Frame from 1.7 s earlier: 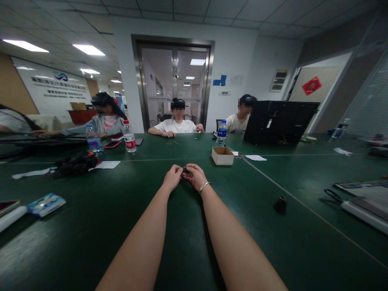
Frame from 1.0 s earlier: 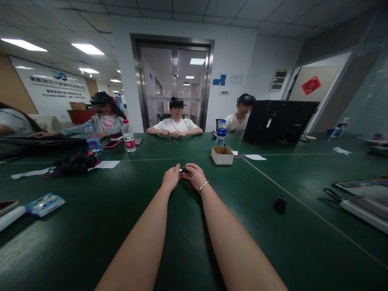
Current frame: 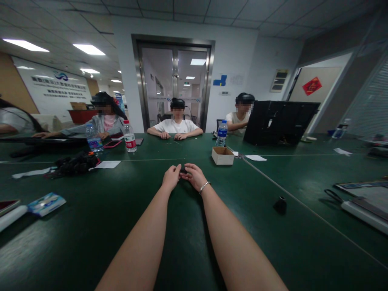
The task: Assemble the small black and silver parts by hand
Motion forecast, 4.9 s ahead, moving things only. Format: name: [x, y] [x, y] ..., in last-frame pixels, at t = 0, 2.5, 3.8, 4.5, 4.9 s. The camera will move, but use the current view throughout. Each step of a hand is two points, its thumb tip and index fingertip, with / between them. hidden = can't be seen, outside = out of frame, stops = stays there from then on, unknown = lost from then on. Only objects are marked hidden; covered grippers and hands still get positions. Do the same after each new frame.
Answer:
small black cap: [184, 171] hidden [20, 220] stops
small black cap: [281, 205] [281, 205] [185, 174] [184, 173] [182, 174]
left hand: [180, 165]/[180, 172] [85, 216]/[93, 209] [177, 177]/[178, 174] [175, 170]/[170, 169] [176, 170]/[171, 170]
right hand: [185, 169]/[186, 165] [269, 200]/[267, 184] [181, 175]/[185, 160] [178, 178]/[188, 160] [175, 179]/[176, 175]

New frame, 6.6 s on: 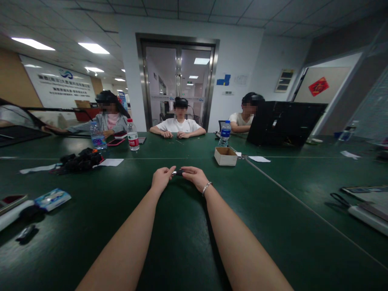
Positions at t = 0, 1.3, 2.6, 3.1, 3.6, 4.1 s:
left hand: [175, 167]/[173, 176] [174, 167]/[173, 180] [180, 171]/[177, 170] [178, 168]/[177, 167] [179, 171]/[178, 170] [179, 171]/[177, 175]

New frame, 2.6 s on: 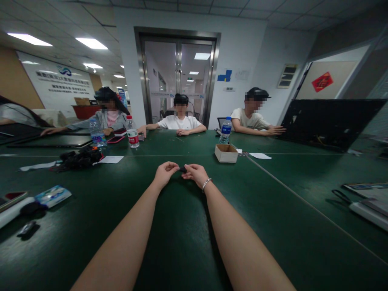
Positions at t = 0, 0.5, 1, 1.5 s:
right hand: [184, 165]/[184, 168] [184, 165]/[186, 167] [183, 166]/[184, 168] [178, 174]/[180, 172]

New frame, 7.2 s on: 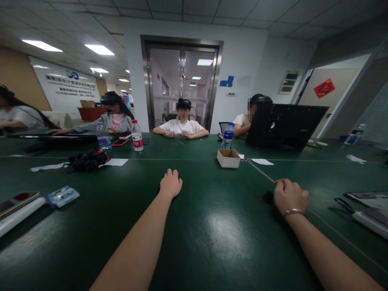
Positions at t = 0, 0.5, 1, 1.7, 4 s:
small black cap: hidden [183, 175] [185, 174] [189, 172] [191, 171]
left hand: [182, 180]/[179, 175] [186, 180]/[185, 173] [187, 181]/[187, 171] [184, 176]/[184, 172] unknown
right hand: [278, 182]/[272, 183] [207, 182]/[203, 182] [188, 174]/[185, 171] [192, 169]/[192, 171] [186, 173]/[189, 174]

